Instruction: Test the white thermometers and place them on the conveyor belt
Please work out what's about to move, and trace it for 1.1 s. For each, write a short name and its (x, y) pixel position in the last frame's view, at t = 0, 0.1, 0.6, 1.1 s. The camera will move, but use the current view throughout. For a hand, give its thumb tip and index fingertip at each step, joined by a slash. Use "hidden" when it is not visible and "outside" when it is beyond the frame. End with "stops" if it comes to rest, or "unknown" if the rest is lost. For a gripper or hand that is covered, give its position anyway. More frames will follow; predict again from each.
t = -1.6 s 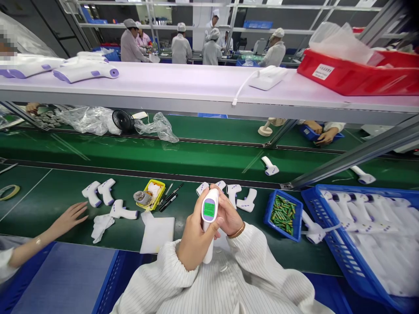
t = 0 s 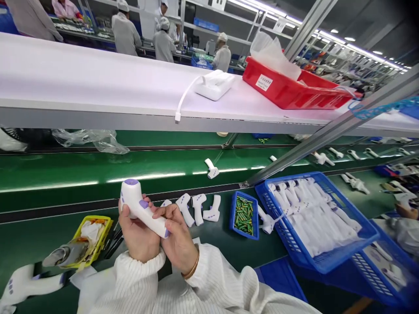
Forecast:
white and purple thermometer: (141, 209) (141, 203) (128, 224) (137, 209)
white and purple thermometer: (212, 169) (212, 169) (203, 167) hidden
left hand: (125, 204)/(138, 194) (124, 201)/(135, 191) (116, 219)/(119, 206) (137, 201)/(119, 191)
right hand: (164, 225)/(170, 222) (163, 210)/(164, 206) (194, 173)/(194, 170) unknown

